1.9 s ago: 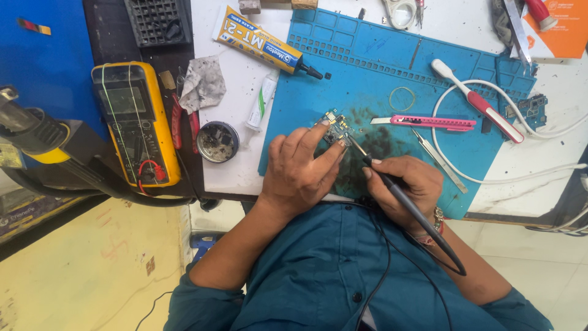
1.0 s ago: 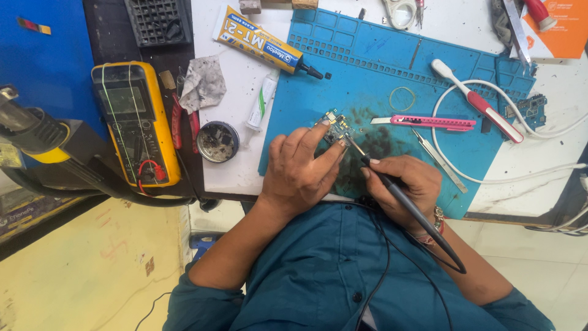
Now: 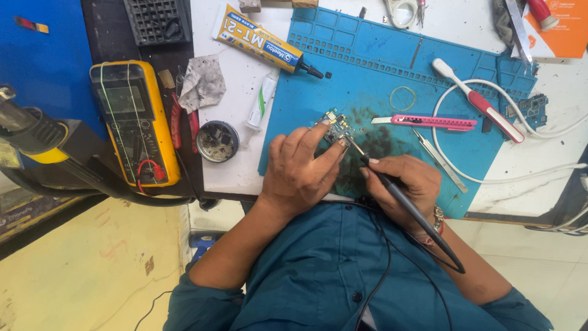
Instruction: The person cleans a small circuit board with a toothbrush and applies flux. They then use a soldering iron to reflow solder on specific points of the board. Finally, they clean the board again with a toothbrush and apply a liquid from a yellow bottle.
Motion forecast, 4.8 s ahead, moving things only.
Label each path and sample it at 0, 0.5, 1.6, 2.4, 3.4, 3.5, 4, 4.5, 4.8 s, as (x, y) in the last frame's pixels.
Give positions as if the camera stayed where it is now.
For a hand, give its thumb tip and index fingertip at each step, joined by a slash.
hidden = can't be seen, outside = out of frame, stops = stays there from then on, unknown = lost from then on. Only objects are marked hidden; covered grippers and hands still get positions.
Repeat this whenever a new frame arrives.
black soldering iron: (392, 188) (394, 186) (394, 186) (394, 186) (395, 187) (395, 187) (396, 187) (407, 176) (410, 170)
left hand: (338, 159)/(341, 140) (338, 158)/(341, 141) (338, 158)/(341, 141) (339, 158)/(342, 140) (338, 158)/(341, 139) (338, 158)/(341, 140) (338, 156)/(340, 139) (297, 215)/(302, 208) (322, 176)/(321, 163)
right hand: (365, 169)/(373, 161) (367, 168)/(376, 159) (367, 169)/(374, 160) (367, 169)/(375, 161) (368, 169)/(376, 162) (368, 168)/(376, 161) (369, 167)/(377, 160) (378, 151)/(387, 144) (381, 144)/(388, 135)

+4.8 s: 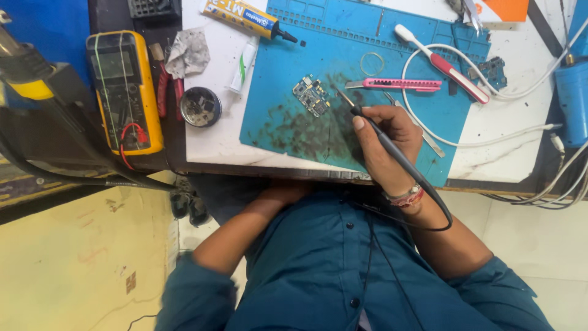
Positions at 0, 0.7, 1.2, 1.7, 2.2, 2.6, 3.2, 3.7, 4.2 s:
black soldering iron: (387, 143) (394, 158) (400, 135) (393, 139) (395, 143) (391, 143) (387, 142) stops
left hand: (314, 178)/(312, 168) (308, 126)/(305, 120) (312, 143)/(309, 138) (300, 190)/(290, 198) (334, 117)/(311, 80) (328, 120)/(320, 94) (329, 120)/(329, 105) stops
right hand: (359, 121)/(364, 113) (373, 144)/(377, 133) (374, 116)/(380, 106) (365, 121)/(369, 110) (366, 122)/(371, 113) (362, 123)/(368, 118) (357, 122)/(363, 117) stops

